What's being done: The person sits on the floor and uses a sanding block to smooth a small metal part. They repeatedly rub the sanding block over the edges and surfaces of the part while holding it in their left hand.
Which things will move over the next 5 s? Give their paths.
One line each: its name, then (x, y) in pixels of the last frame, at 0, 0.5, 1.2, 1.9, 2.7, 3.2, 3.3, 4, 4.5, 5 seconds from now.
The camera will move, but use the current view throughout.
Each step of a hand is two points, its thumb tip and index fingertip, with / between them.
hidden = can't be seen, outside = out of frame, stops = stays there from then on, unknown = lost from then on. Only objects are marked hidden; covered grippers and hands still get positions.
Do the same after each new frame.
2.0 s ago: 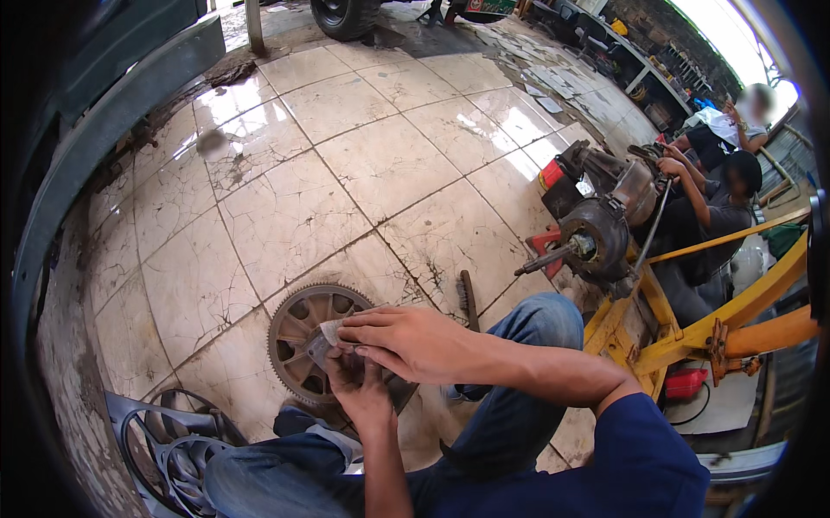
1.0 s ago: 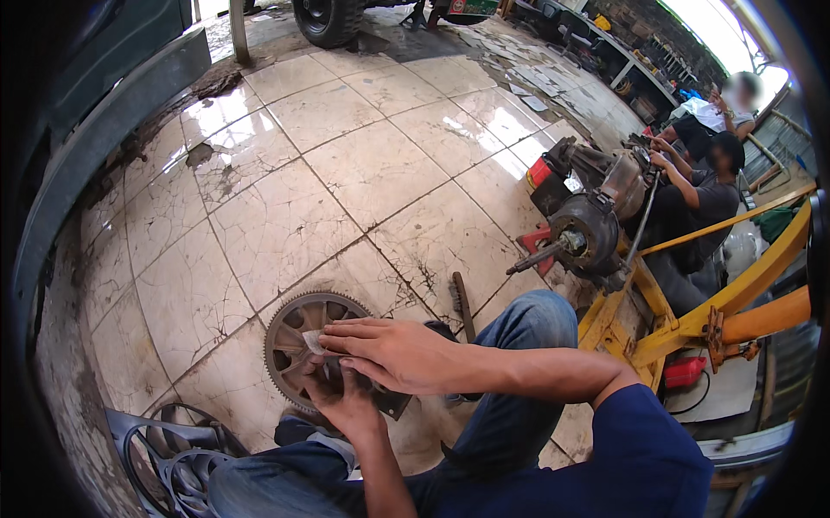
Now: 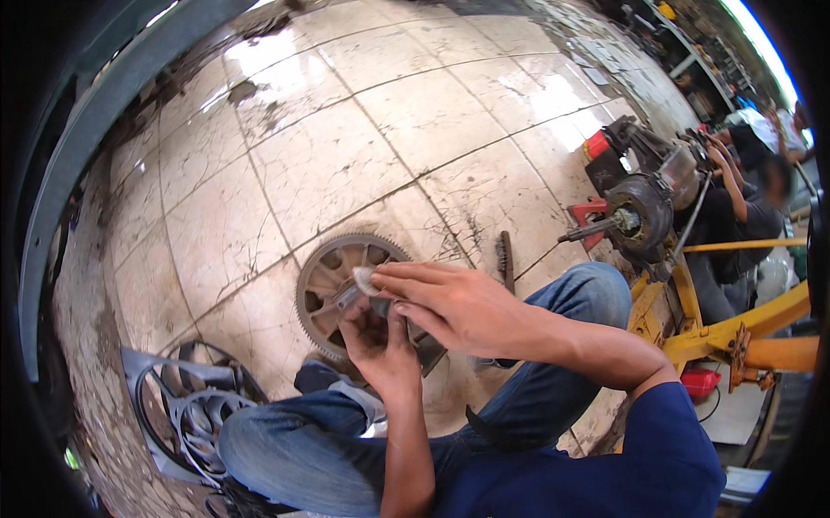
red and grey sandpaper piece: (366, 280) (371, 287) (369, 289) (438, 117) (493, 145) (461, 159) (429, 152) (460, 159) (503, 157) (436, 184)
small dark cylindrical bushing: (380, 306) (367, 316) (394, 316) (402, 149) (442, 166) (428, 191) (399, 189) (427, 190) (454, 186) (419, 204)
left hand: (397, 304)/(368, 295) (390, 305)/(363, 292) (422, 308)/(395, 298) (412, 170)/(388, 146) (461, 178)/(431, 148) (437, 202)/(397, 176) (418, 194)/(382, 170) (442, 199)/(412, 167) (455, 205)/(423, 162) (416, 194)/(396, 178)
right hand: (403, 311)/(382, 278) (400, 317)/(380, 282) (409, 313)/(384, 283) (450, 153)/(420, 107) (493, 181)/(473, 126) (477, 201)/(450, 154) (470, 203)/(440, 154) (477, 196)/(449, 154) (502, 189)/(478, 141) (475, 234)/(449, 186)

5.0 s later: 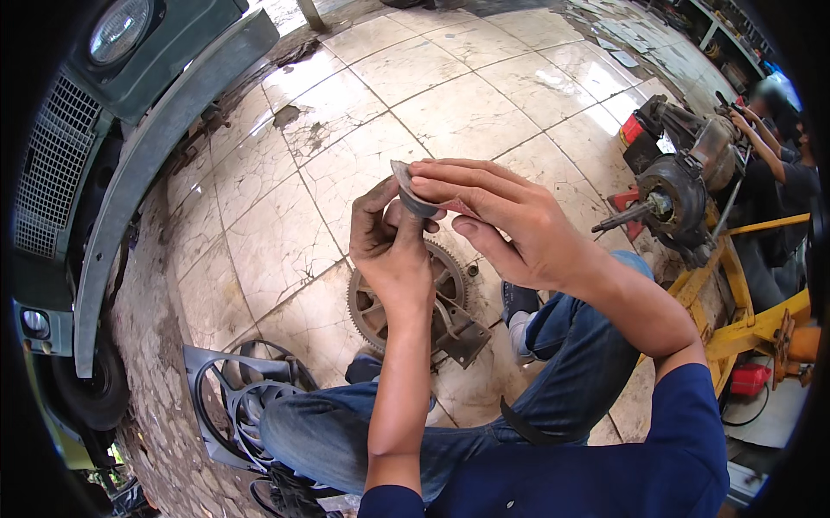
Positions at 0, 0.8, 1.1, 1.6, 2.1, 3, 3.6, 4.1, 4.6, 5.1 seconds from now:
red and grey sandpaper piece: (410, 185) (396, 186) (417, 179) (417, 177) (432, 161) (435, 156) (417, 173) (444, 174) (478, 223) (488, 158)
small dark cylindrical bushing: (418, 203) (390, 211) (386, 194) (404, 199) (415, 201) (417, 213) (416, 215) (431, 221) (450, 239) (469, 177)
left hand: (413, 195)/(397, 184) (393, 196)/(383, 188) (383, 193)/(376, 184) (401, 193)/(387, 179) (415, 197)/(395, 185) (422, 189)/(402, 195) (422, 200)/(400, 209) (441, 193)/(409, 211) (476, 210)/(383, 158) (453, 200)/(428, 166)
right hand: (452, 223)/(418, 186) (431, 226)/(404, 183) (437, 209)/(411, 174) (439, 206)/(412, 173) (449, 187)/(422, 158) (456, 180)/(430, 154) (437, 200)/(414, 172) (455, 180)/(433, 138) (465, 270)/(431, 220) (470, 207)/(452, 151)

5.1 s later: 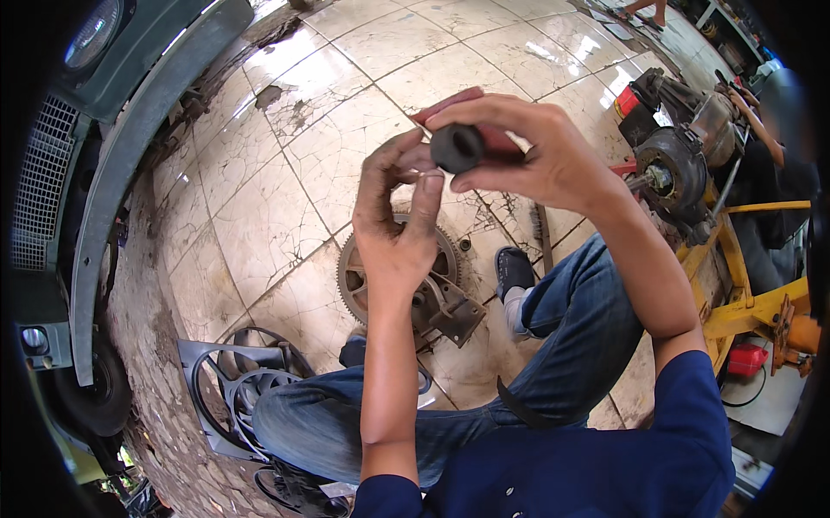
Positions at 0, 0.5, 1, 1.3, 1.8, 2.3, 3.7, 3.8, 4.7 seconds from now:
red and grey sandpaper piece: (477, 127) (452, 112) (447, 125) (413, 124) (401, 129) (423, 145) (443, 154) (429, 148) (463, 183)
small dark cylindrical bushing: (456, 148) (447, 160) (417, 153) (415, 152) (422, 161) (413, 165) (428, 162) (421, 160) (433, 168)
left hand: (440, 174)/(410, 138) (436, 180)/(419, 138) (441, 175)/(386, 139) (430, 172)/(387, 144) (435, 175)/(402, 151) (434, 174)/(396, 150) (445, 177)/(402, 151) (444, 173)/(401, 147) (452, 188)/(424, 153)
right hand: (459, 181)/(436, 120) (449, 196)/(417, 128) (451, 150)/(424, 93) (443, 161)/(410, 124) (435, 163)/(400, 135) (434, 164)/(402, 136) (446, 172)/(406, 136) (447, 170)/(403, 131) (447, 134)/(411, 135)

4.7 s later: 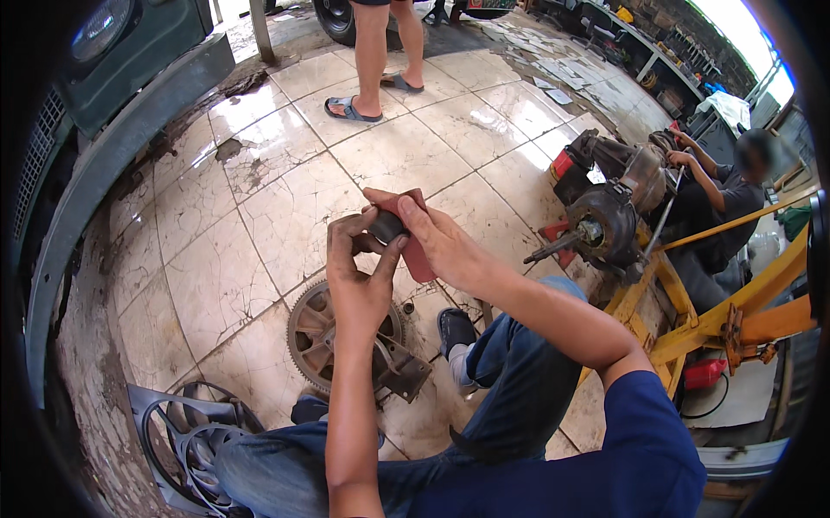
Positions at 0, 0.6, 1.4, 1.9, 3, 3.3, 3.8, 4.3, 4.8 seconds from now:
red and grey sandpaper piece: (412, 241) (417, 255) (422, 247) (415, 244) (398, 206) (399, 202) (404, 201) (419, 225) (410, 205)
small dark cylindrical bushing: (386, 228) (373, 228) (396, 225) (379, 223) (383, 221) (389, 221) (401, 225) (404, 225) (412, 227)
left hand: (402, 246)/(380, 214) (379, 237)/(358, 220) (402, 233)/(378, 215) (391, 227)/(369, 216) (390, 228)/(373, 216) (397, 230)/(380, 217) (410, 234)/(393, 218) (411, 235)/(389, 218) (422, 238)/(398, 218)
right hand: (402, 198)/(368, 198) (400, 209)/(376, 213) (397, 199)/(376, 208) (395, 204)/(375, 196) (400, 200)/(375, 200) (405, 195)/(378, 193) (406, 196)/(383, 198) (410, 191)/(383, 205) (411, 190)/(387, 208)

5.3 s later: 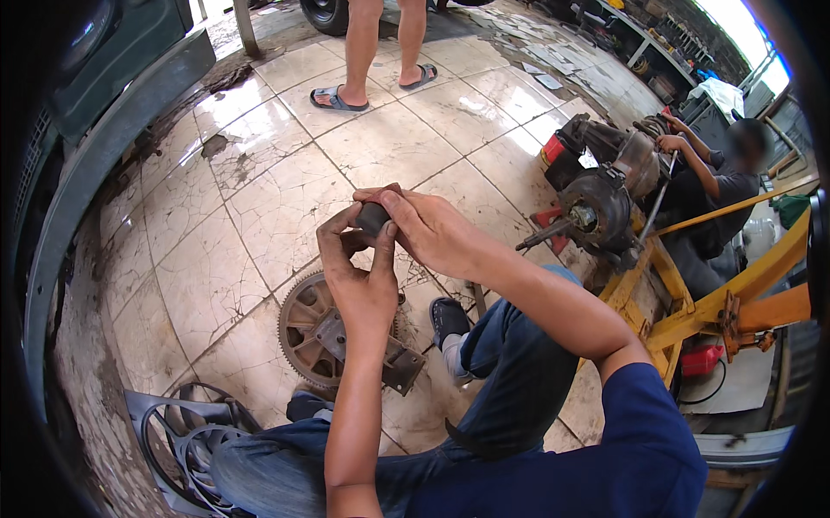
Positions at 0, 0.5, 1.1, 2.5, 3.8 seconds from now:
small dark cylindrical bushing: (373, 219) (389, 224) (365, 219) (370, 204) hidden
left hand: (388, 228)/(358, 210) (399, 233)/(374, 210) (380, 227)/(350, 213) (380, 223)/(351, 189) (404, 313)/(399, 294)
right hand: (384, 191)/(361, 199) (388, 193)/(373, 202) (378, 207)/(367, 201) (408, 173)/(376, 173) (378, 208)/(376, 207)

